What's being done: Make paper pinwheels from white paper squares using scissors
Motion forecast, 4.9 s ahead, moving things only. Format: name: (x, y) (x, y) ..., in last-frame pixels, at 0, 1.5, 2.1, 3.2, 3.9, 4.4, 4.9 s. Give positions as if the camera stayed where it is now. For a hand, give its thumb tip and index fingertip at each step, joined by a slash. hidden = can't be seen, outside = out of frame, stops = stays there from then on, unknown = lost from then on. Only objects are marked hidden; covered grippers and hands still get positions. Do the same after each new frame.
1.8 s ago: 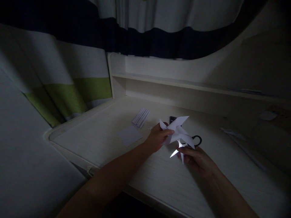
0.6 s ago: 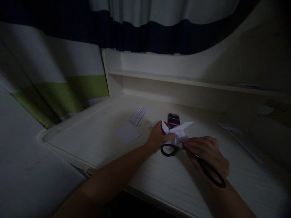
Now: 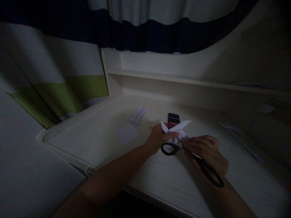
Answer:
black-handled scissors: (186, 150) (181, 151) (179, 155) (192, 148) (190, 148) (184, 153) (190, 149)
left hand: (179, 135)/(175, 129) (176, 134)/(167, 126) (172, 139)/(167, 129) (175, 134)/(169, 124) (174, 136)/(164, 125) stops
right hand: (184, 147)/(183, 147) (179, 149)/(178, 148) (182, 156)/(175, 151) (183, 143)/(187, 146) (181, 143)/(185, 147) (179, 147)/(180, 149) (180, 143)/(186, 149)

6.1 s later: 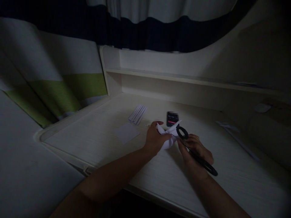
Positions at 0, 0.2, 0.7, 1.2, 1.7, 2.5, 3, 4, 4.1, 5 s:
black-handled scissors: (187, 147) (186, 153) (187, 154) (187, 148) (183, 154) (188, 149) (182, 155) (187, 152) (187, 151) (183, 157)
left hand: (172, 136)/(163, 124) (171, 138)/(163, 125) (172, 140)/(164, 127) (171, 136)/(162, 125) (169, 141)/(164, 128) (172, 137)/(164, 127) (169, 142)/(165, 130) (171, 137)/(165, 127) (171, 137)/(165, 126) (169, 142)/(164, 130)
right hand: (180, 143)/(184, 148) (178, 147)/(182, 152) (179, 149)/(182, 154) (178, 143)/(182, 149) (178, 150)/(180, 154) (179, 144)/(184, 151) (178, 151)/(179, 155) (178, 147)/(183, 153) (178, 146)/(183, 153) (177, 151)/(178, 156)

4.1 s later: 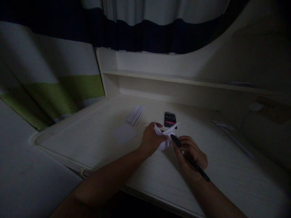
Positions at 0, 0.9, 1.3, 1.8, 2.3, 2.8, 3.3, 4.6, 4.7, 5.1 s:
white paper pinwheel: (166, 134) (165, 138) (165, 135) (164, 142) (164, 140) (166, 136) (164, 134) (139, 113) stops
black-handled scissors: (183, 151) (179, 157) (183, 152) (177, 157) (180, 156) (182, 152) (179, 148) (158, 155) stops
left hand: (168, 138)/(161, 127) (165, 143)/(161, 131) (167, 139)/(161, 129) (163, 144)/(161, 133) (165, 144)/(162, 133) (167, 141)/(161, 131) (166, 139)/(160, 130) (140, 113)/(135, 111) stops
right hand: (174, 147)/(179, 153) (173, 152)/(174, 157) (175, 147)/(180, 154) (173, 153)/(175, 158) (174, 151)/(176, 157) (175, 148)/(177, 153) (173, 146)/(174, 148) (158, 154)/(158, 155) (157, 155)/(155, 155) (157, 131)/(155, 132)

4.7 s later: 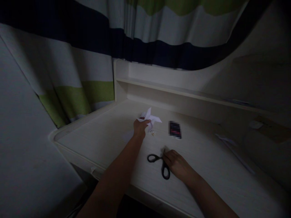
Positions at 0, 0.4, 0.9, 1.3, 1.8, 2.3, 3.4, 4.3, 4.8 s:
white paper pinwheel: (149, 119) (150, 121) (151, 122) (152, 122) (165, 130) (171, 137) (173, 138) stops
small thin white stick: hidden hidden hidden hidden (178, 132) (177, 139) (176, 141) hidden hidden
left hand: (150, 120)/(145, 118) (152, 121)/(146, 119) (151, 121)/(146, 120) (152, 122)/(146, 121) (165, 132)/(159, 127) (171, 138)/(165, 131) (172, 139)/(169, 133) stops
right hand: (165, 161)/(162, 161) (165, 138)/(162, 138) (155, 131)/(155, 128) (153, 132)/(154, 131) (181, 135)/(182, 133) (178, 143)/(177, 143) (177, 143)/(177, 145) stops

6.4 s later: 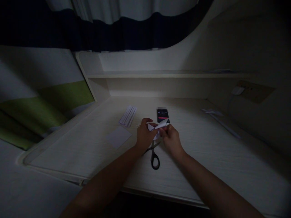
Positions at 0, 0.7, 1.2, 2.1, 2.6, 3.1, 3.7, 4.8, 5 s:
left hand: (156, 130)/(152, 122) (156, 130)/(152, 122) (157, 130)/(154, 122) (158, 129)/(149, 121) (158, 129)/(152, 121) (158, 131)/(154, 122) (159, 131)/(156, 123) (163, 132)/(155, 121) (162, 127)/(155, 121)
right hand: (161, 128)/(163, 132) (163, 134)/(159, 133) (162, 128)/(164, 131) (159, 130)/(163, 124) (161, 132)/(162, 132) (161, 131)/(161, 133) (163, 130)/(159, 132) (163, 128)/(163, 128) (163, 128)/(163, 128)

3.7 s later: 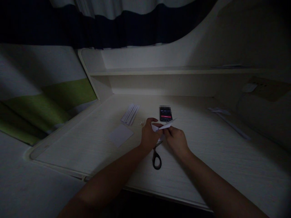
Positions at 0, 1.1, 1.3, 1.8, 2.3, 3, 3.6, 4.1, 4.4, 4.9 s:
white paper pinwheel: (163, 128) (163, 129) (163, 128) (164, 128) (168, 126) (166, 127) (165, 126) (166, 125) (165, 122) (166, 125)
left hand: (161, 130)/(158, 121) (166, 131)/(157, 119) (165, 125)/(158, 119) (164, 125)/(158, 121) (164, 133)/(158, 118) (163, 127)/(155, 114) (162, 127)/(154, 114) (162, 125)/(156, 113) (158, 121)/(155, 115) (163, 128)/(161, 121)
right hand: (166, 129)/(161, 131) (166, 127)/(166, 127) (165, 127)/(166, 127) (166, 126)/(164, 127) (172, 122)/(170, 123) (168, 124)/(167, 126) (168, 124)/(166, 124) (171, 120)/(167, 124) (174, 122)/(170, 123) (172, 124)/(167, 126)

